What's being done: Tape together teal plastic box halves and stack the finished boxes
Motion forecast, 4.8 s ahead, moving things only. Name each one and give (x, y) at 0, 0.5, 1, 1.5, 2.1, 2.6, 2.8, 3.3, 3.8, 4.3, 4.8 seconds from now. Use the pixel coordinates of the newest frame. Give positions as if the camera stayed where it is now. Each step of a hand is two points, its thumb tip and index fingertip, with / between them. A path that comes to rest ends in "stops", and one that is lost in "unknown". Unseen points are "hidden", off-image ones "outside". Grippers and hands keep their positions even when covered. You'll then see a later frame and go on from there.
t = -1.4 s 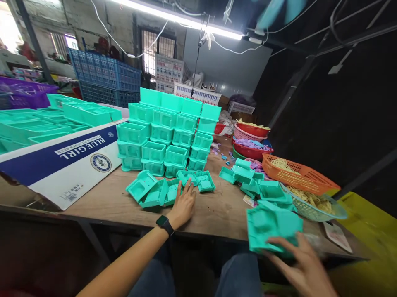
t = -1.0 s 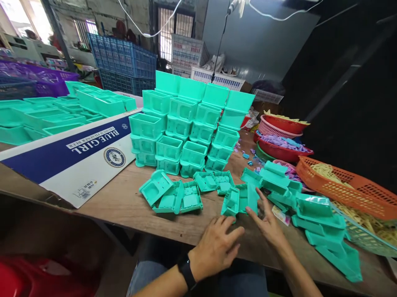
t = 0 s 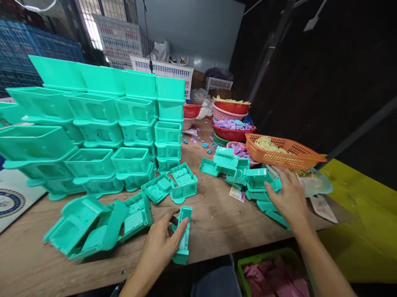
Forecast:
plain teal plastic box half: (261, 178) (267, 164) (214, 236) (213, 235) (200, 234) stops
plain teal plastic box half: (273, 191) (264, 186) stops
left hand: (185, 218)/(183, 214) (188, 241)/(180, 221) (196, 277)/(179, 211) (195, 274)/(189, 205) (199, 269)/(189, 211) (198, 270)/(186, 210) (199, 272)/(188, 211) (200, 273)/(188, 212) stops
right hand: (263, 183)/(263, 171) (278, 163)/(276, 167) (213, 213)/(213, 210) (212, 267)/(213, 208) (197, 267)/(201, 207) (194, 270)/(203, 205) (193, 271)/(203, 207) (194, 268)/(205, 209) (195, 270)/(205, 210) (193, 273)/(202, 208) (191, 274)/(199, 210)

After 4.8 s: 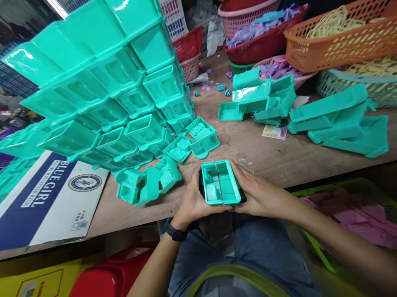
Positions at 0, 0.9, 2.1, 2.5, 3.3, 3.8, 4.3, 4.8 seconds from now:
plain teal plastic box half: (229, 181) (225, 177) (231, 192) (230, 193) (229, 192) (227, 188) (226, 185) (224, 184)
left hand: (233, 210)/(209, 164) (220, 208)/(205, 157) (227, 211)/(208, 165) (226, 209)/(210, 164) (225, 209)/(207, 165) (226, 213)/(207, 165) (227, 215)/(208, 164) (225, 213)/(203, 164)
right hand: (226, 210)/(220, 159) (226, 207)/(221, 150) (232, 208)/(229, 163) (233, 208)/(229, 165) (230, 207)/(225, 163) (227, 210)/(222, 160) (224, 217)/(222, 156) (224, 216)/(224, 157)

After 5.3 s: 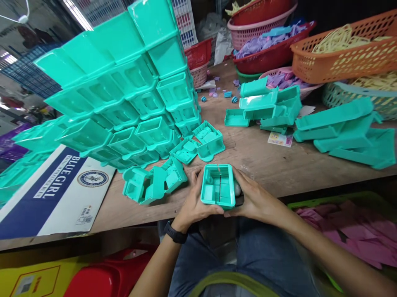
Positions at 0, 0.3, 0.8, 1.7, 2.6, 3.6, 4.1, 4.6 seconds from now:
teal plastic box half with moulded details: (210, 185) (207, 184) (208, 183) (219, 187) (220, 188) (216, 189) stops
plain teal plastic box half: (227, 186) (224, 186) (226, 186) (228, 200) (229, 203) (222, 205) stops
left hand: (226, 215)/(215, 168) (232, 212)/(211, 172) (228, 205)/(209, 177) (222, 221)/(213, 188) (234, 219)/(215, 187) (228, 219)/(210, 184) unknown
right hand: (223, 215)/(224, 163) (216, 208)/(227, 164) (222, 204)/(228, 170) (227, 210)/(220, 176) (234, 174)/(225, 172) (230, 178)/(220, 175) (227, 211)/(223, 202) (221, 217)/(213, 221)

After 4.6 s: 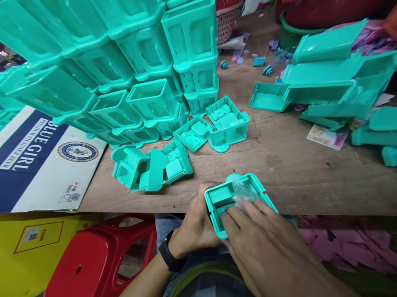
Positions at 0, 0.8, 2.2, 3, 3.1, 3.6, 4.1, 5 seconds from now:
teal plastic box half with moulded details: (230, 193) (233, 195) (240, 188) (248, 191) stops
plain teal plastic box half: (233, 216) (244, 218) (252, 209) (267, 214) (267, 214) (264, 209) (259, 212) (263, 212)
left hand: (238, 230)/(223, 192) (240, 234)/(221, 192) (244, 228)/(229, 193) (256, 224)/(240, 196) (256, 224)/(241, 195) (255, 228)/(236, 188) (254, 228)/(236, 196) (254, 229)/(236, 191)
right hand: (236, 235)/(222, 233) (300, 207)/(283, 168) (286, 166)/(243, 176) (267, 195)/(284, 197) (266, 193)/(281, 195) (270, 164)/(249, 166) unknown

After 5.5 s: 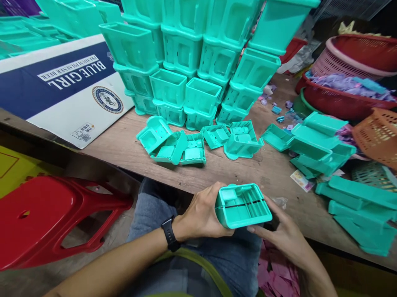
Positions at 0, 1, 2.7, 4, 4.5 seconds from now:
teal plastic box half with moulded details: (240, 196) (253, 212) (230, 234) (257, 200) (243, 195)
plain teal plastic box half: (246, 214) (263, 241) (238, 247) (261, 226) (245, 217)
left hand: (234, 226)/(234, 192) (249, 263)/(242, 206) (258, 216)/(252, 213) (250, 240)/(248, 191) (243, 227)/(249, 193)
right hand: (248, 224)/(251, 189) (256, 246)/(262, 240) (274, 202)/(241, 189) (299, 202)/(271, 195) (265, 197)/(244, 183)

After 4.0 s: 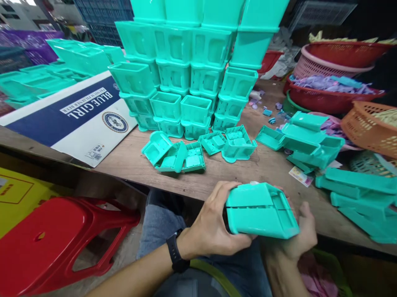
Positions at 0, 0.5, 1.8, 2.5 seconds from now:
teal plastic box half with moulded details: (254, 196) (242, 194) (241, 199) (248, 184)
plain teal plastic box half: (262, 221) (245, 213) (248, 205) (245, 202)
left hand: (252, 235)/(245, 189) (246, 224)/(247, 191) (253, 215)/(246, 191) (242, 215)/(227, 169)
right hand: (295, 195)/(269, 192) (257, 191)/(241, 182) (254, 189)/(237, 179) (247, 213)/(252, 176)

